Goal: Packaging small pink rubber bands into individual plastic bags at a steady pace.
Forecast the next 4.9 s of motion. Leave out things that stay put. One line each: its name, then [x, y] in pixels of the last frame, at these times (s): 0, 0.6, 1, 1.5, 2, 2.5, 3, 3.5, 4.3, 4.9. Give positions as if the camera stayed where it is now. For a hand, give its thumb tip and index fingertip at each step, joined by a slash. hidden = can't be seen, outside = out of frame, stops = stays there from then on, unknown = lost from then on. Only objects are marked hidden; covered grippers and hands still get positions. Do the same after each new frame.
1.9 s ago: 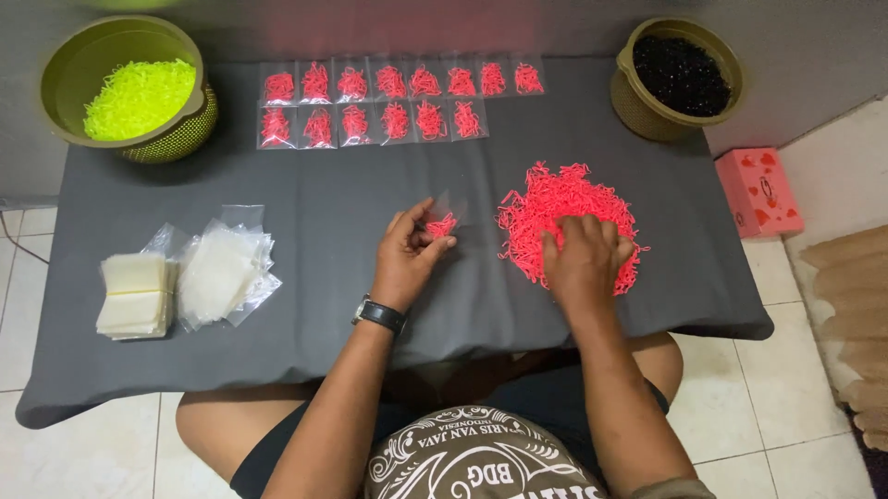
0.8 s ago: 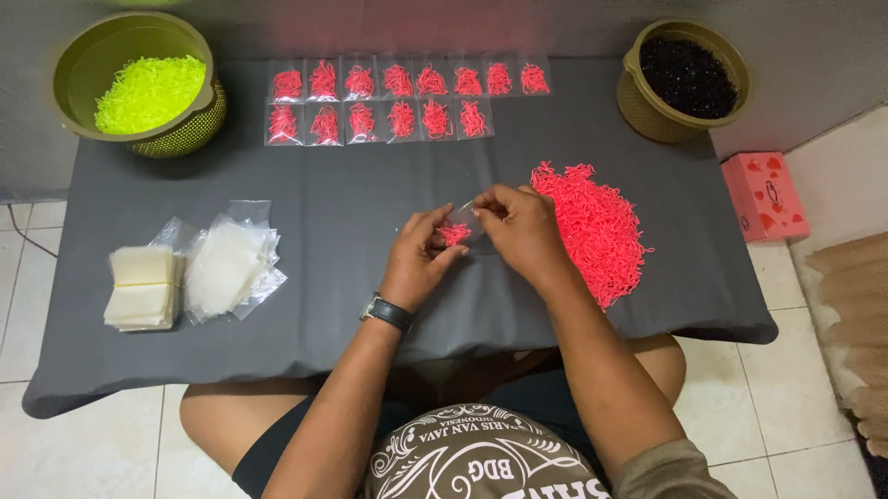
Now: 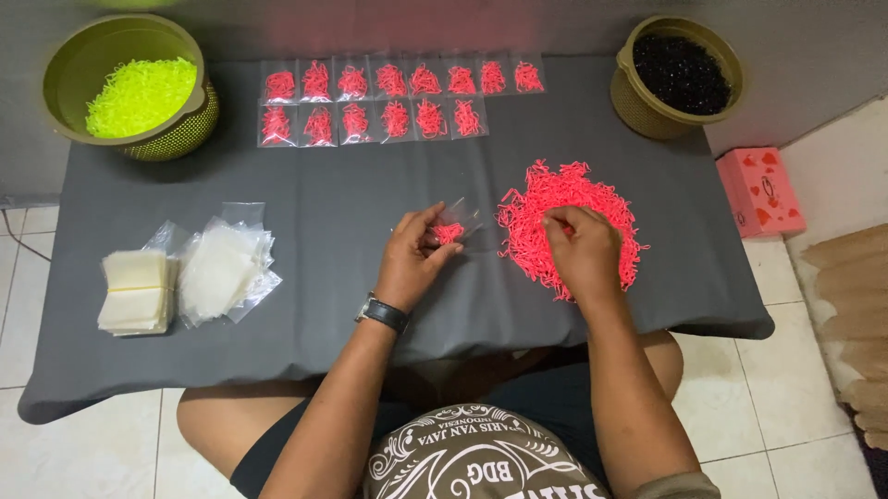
left hand: [459, 247]/[440, 205] [458, 247]/[441, 204] [458, 250]/[437, 201] [449, 242]/[449, 235] [458, 256]/[451, 231] [461, 261]/[459, 241] [461, 258]/[459, 235] [453, 241]/[452, 241] stops
right hand: [545, 224]/[546, 219] [471, 212]/[464, 200] [468, 228]/[469, 201] [535, 233]/[533, 217] [538, 228]/[536, 215] [470, 229]/[462, 213] [478, 237]/[456, 217] [534, 238]/[528, 222] [529, 235]/[531, 211] [469, 219]/[461, 199]

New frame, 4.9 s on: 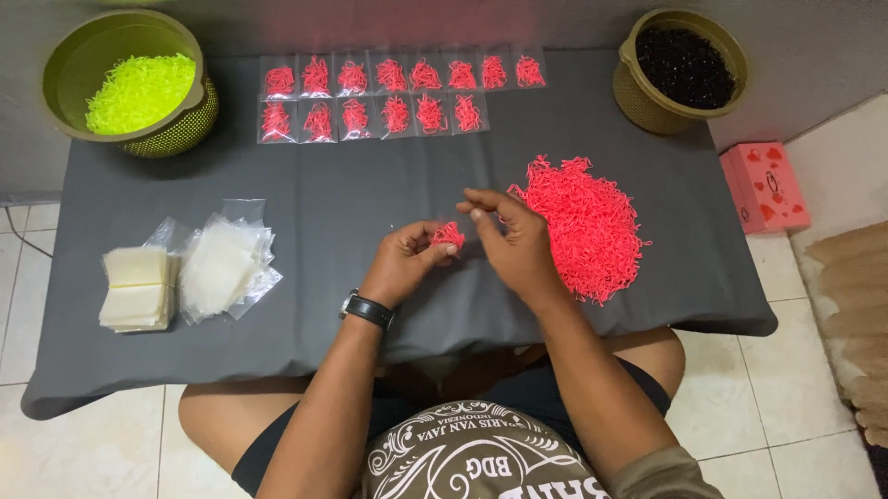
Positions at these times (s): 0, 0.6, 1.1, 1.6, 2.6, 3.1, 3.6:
small clear plastic bag of pink rubber bands: [448, 236] [445, 232] [448, 230] [457, 239] [457, 240] [481, 168] [508, 117]
left hand: [455, 248]/[453, 230] [450, 241]/[447, 228] [457, 251]/[447, 220] [461, 258]/[458, 228] [461, 257]/[458, 225] [445, 237]/[426, 201] [445, 237]/[440, 208]
right hand: [471, 215]/[463, 195] [457, 237]/[458, 226] [520, 237]/[526, 213] [522, 223]/[530, 199] [499, 223]/[482, 197] [496, 185]/[498, 168] [527, 122]/[531, 108]

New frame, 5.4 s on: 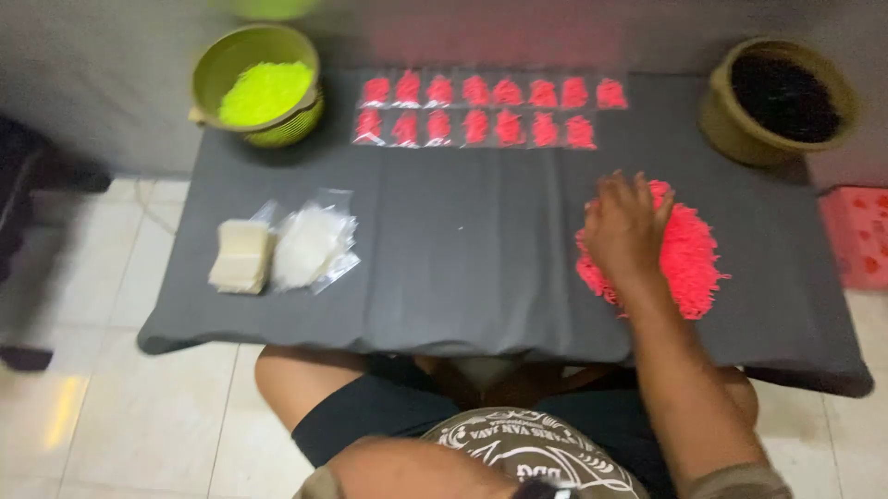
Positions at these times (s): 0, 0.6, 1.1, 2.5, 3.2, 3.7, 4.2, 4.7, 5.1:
small clear plastic bag: hidden hidden hidden [299, 254] [474, 292] [497, 295] [504, 288] [502, 277] [520, 276]
right hand: [589, 213]/[600, 187] [612, 197]/[622, 195] [597, 248]/[598, 233] [530, 336]/[531, 216] [499, 296]/[515, 252] [503, 288]/[500, 300] [516, 282]/[521, 274] [518, 284]/[517, 280] [536, 278]/[518, 269]

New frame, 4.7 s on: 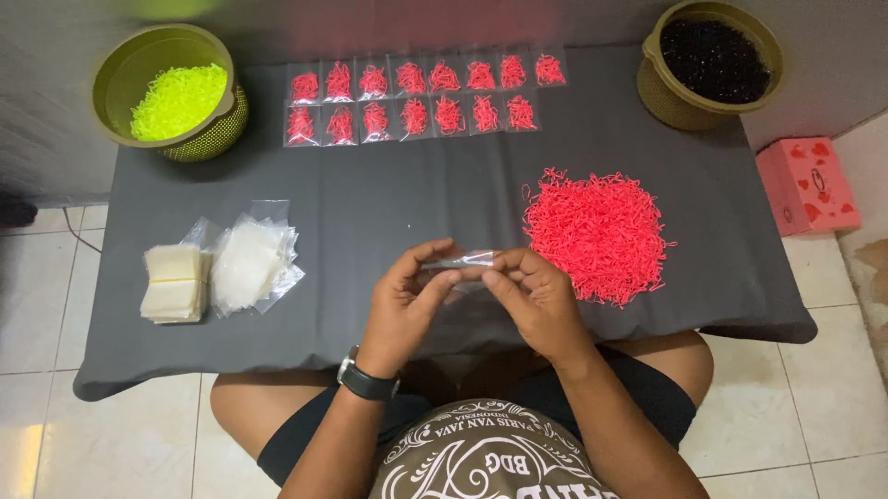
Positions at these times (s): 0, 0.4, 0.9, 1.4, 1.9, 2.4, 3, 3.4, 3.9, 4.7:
small clear plastic bag: [463, 269] [483, 265] [461, 248] [463, 231] [460, 236] [465, 239] [471, 237] stops
pinch of pink rubber bands: hidden hidden hidden [596, 225] [476, 222] [472, 232] [482, 225] [479, 229] [465, 241] [460, 240]
left hand: [454, 275]/[451, 244] [483, 292]/[482, 237] [472, 264]/[463, 224] [473, 245]/[459, 205] [473, 249]/[456, 207] [476, 258]/[460, 209] stops
right hand: [481, 275]/[479, 270] [499, 267]/[480, 258] [568, 234]/[579, 220] [595, 226]/[599, 216] [479, 223]/[477, 215] [478, 230]/[472, 223] [488, 223]/[479, 217] [484, 226]/[478, 220] [485, 224]/[477, 220] [560, 222]/[564, 207]

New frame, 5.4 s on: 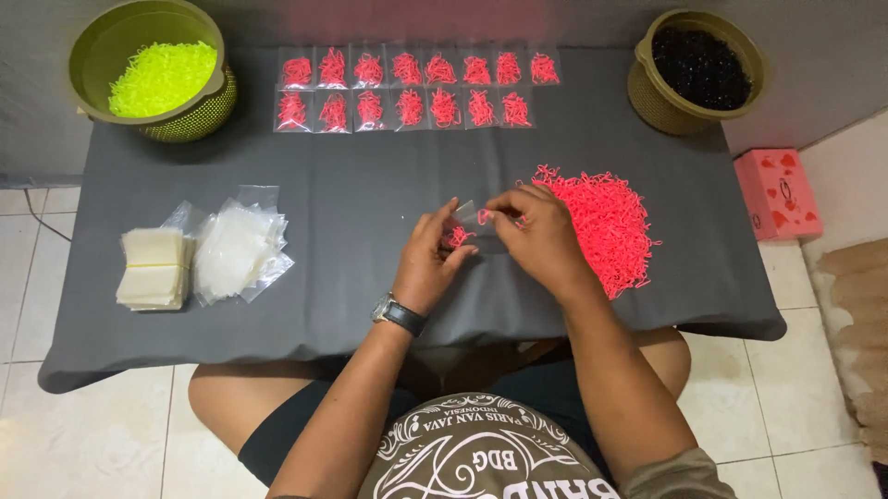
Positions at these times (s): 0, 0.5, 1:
right hand: [494, 217]/[487, 209] [488, 213]/[482, 203] [526, 199]/[521, 188]

